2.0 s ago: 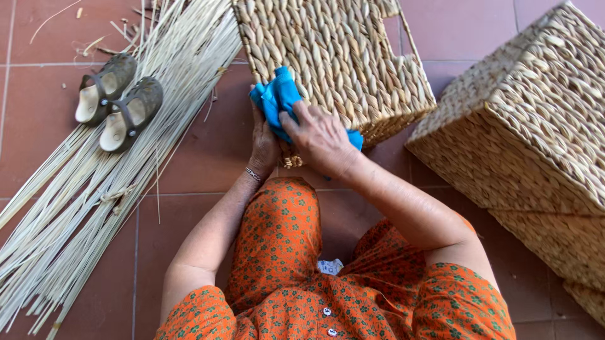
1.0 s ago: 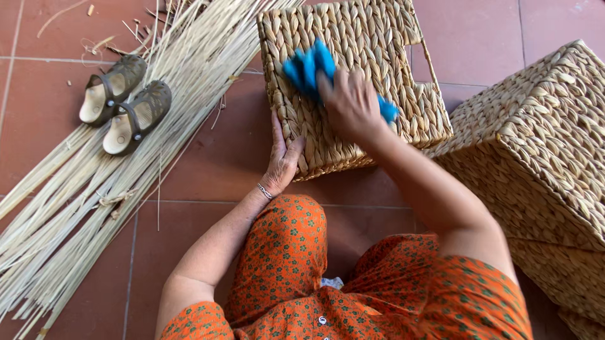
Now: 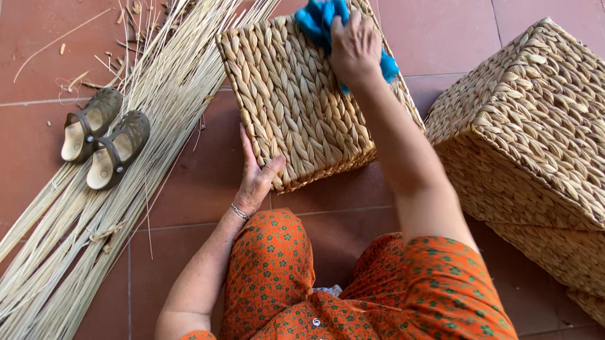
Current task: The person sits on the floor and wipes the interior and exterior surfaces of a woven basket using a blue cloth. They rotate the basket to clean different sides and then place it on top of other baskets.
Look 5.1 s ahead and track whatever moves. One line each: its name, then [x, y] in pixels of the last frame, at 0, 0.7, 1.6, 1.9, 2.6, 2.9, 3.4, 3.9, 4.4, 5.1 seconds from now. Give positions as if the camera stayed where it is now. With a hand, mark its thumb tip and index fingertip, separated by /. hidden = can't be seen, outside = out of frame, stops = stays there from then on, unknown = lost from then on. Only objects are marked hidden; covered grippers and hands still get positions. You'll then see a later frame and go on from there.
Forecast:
blue cloth: [336, 33] [385, 131] [413, 90] [375, 11] [322, 103] [326, 75] [262, 121] [278, 141] [417, 99] [424, 120]
woven basket with handle cutouts: [317, 96] [320, 103] [322, 97] [321, 93] [315, 98] [322, 100] [330, 99] [319, 93] stops
left hand: [280, 156]/[243, 122] [281, 149]/[249, 116] [282, 151]/[251, 115] [282, 152]/[250, 119] [262, 143]/[241, 121] [259, 140]/[247, 116] [302, 189]/[268, 136] [291, 180]/[254, 121] [277, 160]/[250, 115] [244, 24]/[229, 23]
right hand: [346, 43]/[341, 27] [396, 149]/[389, 125] [409, 82]/[416, 75] [376, 14]/[382, 3] [343, 123]/[324, 103] [329, 91]/[321, 79] [281, 132]/[257, 117] [296, 154]/[274, 138] [413, 98]/[423, 83] [410, 130]/[416, 112]

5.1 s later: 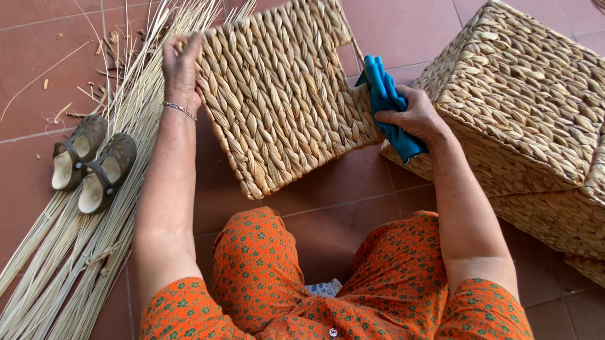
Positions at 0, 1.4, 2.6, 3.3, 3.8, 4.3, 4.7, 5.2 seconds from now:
blue cloth: [389, 106] [382, 84] [267, 176] [242, 92] [294, 66] [321, 126] [334, 59] [354, 100]
woven basket with handle cutouts: [285, 96] [303, 107] [299, 103] [304, 102] [308, 108] [303, 110] [299, 106] [295, 109]
left hand: [200, 38]/[188, 39] [263, 156]/[237, 129] [286, 188]/[263, 152] [275, 187]/[237, 146] [279, 185]/[239, 144] [274, 184]/[234, 141] [275, 179]/[243, 136] [273, 180]/[241, 136]
right hand: [377, 117]/[381, 100] [392, 92]/[378, 68] [282, 196]/[250, 183] [254, 113]/[219, 98] [289, 80]/[272, 68] [323, 158]/[302, 128] [330, 73]/[313, 59] [361, 116]/[336, 97]

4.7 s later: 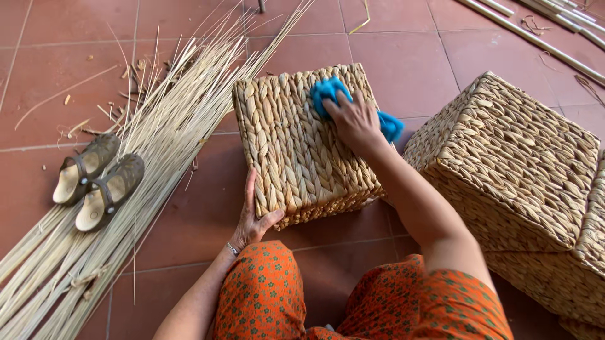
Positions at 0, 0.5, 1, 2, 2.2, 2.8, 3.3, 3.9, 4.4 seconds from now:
blue cloth: [345, 104] [362, 143] [353, 81] [331, 176] [404, 146] [405, 162] [402, 162] [398, 164] [311, 184]
woven basket with handle cutouts: [310, 144] [306, 146] [308, 143] [324, 148] [325, 147] [324, 143] [323, 145] [319, 145] [331, 145]
left hand: [280, 211]/[253, 166] [278, 212]/[251, 166] [278, 207]/[254, 164] [276, 186]/[264, 161] [284, 181]/[269, 156] [285, 169]/[265, 146] stops
right hand: [341, 115]/[326, 102] [368, 158]/[345, 138] [342, 91]/[335, 80] [336, 196]/[317, 179] [395, 161]/[389, 137] [384, 168]/[400, 131] [383, 179]/[398, 147] [383, 181]/[385, 154] [314, 203]/[299, 181]

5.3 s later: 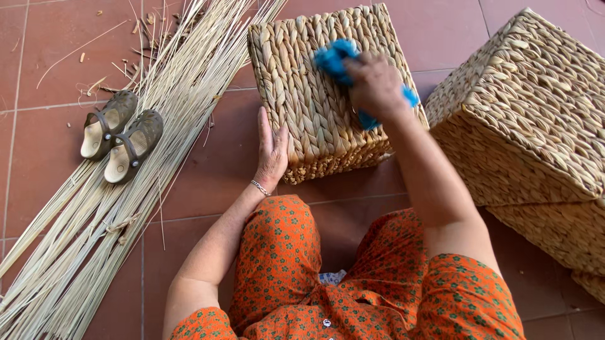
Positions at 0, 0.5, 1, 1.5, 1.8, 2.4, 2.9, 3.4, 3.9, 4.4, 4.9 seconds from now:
blue cloth: [350, 71] [387, 58] [390, 84] [416, 87] [373, 96] [391, 89] [283, 82] [280, 90] [324, 31] [345, 98] [354, 18]
woven basket with handle cutouts: [336, 93] [323, 93] [315, 53] [328, 76] [332, 79] [326, 75] [321, 78] [320, 74] [319, 71] [322, 68] [317, 60]
left hand: [283, 128]/[262, 108] [257, 70]/[234, 68] [271, 96]/[233, 59] [293, 138]/[254, 95] [299, 147]/[257, 105] [298, 143]/[257, 101] [294, 148]/[251, 107] [292, 149]/[253, 108] [292, 145]/[253, 104] [293, 142]/[254, 100] [294, 140]/[262, 97]
right hand: [364, 81]/[344, 66] [386, 57]/[386, 33] [396, 94]/[405, 62] [413, 103]/[418, 71] [364, 114]/[360, 94] [394, 101]/[384, 81] [289, 89]/[278, 84] [298, 105]/[273, 85] [334, 35]/[321, 28] [361, 114]/[335, 98] [362, 17]/[354, 8]

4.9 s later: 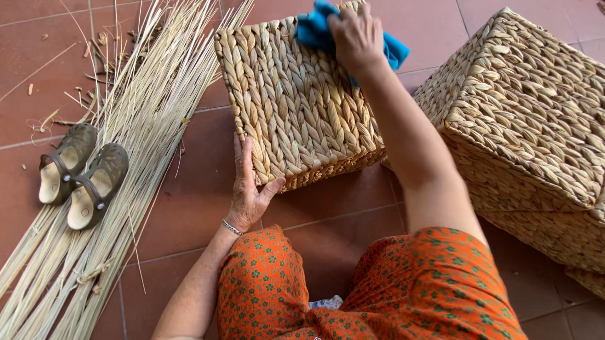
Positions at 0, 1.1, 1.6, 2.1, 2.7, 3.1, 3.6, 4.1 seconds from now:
blue cloth: [338, 36] [288, 166] [375, 150] [376, 147] [374, 150] [360, 151] [365, 154] [375, 151]
woven basket with handle cutouts: [302, 96] [313, 115] [337, 133] stops
left hand: [284, 181]/[246, 138] [285, 180]/[246, 143] [308, 174]/[289, 151] [357, 160]/[353, 130] [366, 160]/[348, 138] [348, 156]/[336, 138] [336, 156]/[327, 123] [334, 153]/[337, 119]
right hand: [347, 35]/[337, 26] [311, 185]/[293, 165] [383, 148]/[382, 129] [395, 149]/[394, 121] [388, 156]/[378, 133] [382, 163]/[375, 137] [413, 176]/[397, 139] [432, 160]/[388, 130]

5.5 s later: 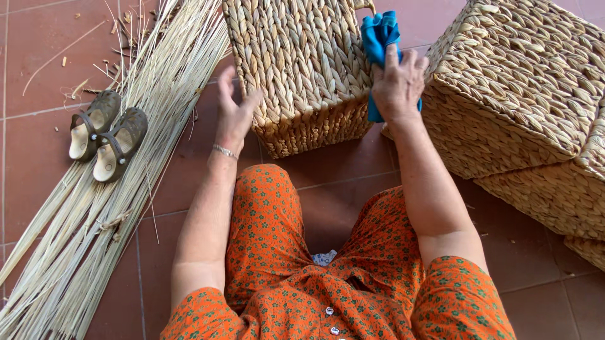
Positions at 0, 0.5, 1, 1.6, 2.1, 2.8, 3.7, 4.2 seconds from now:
blue cloth: [381, 55] [329, 72] [276, 119] [256, 40] [363, 43] [419, 94] [324, 103] [339, 23]
woven basket with handle cutouts: [302, 66] [309, 66] [306, 60] [294, 55] [290, 62] [322, 80] [305, 56] [303, 60]
left hand: [264, 90]/[239, 66] [280, 120]/[250, 81] [284, 138]/[255, 97] [280, 150]/[249, 107] [268, 143]/[248, 108] [260, 43]/[236, 15] [239, 103]/[215, 77] [233, 113]/[222, 96]
right hand: [380, 67]/[390, 44] [342, 87]/[332, 70] [304, 127]/[280, 108] [279, 50]/[254, 28] [373, 55]/[367, 29] [409, 110]/[417, 79] [346, 108]/[327, 77] [337, 3]/outside

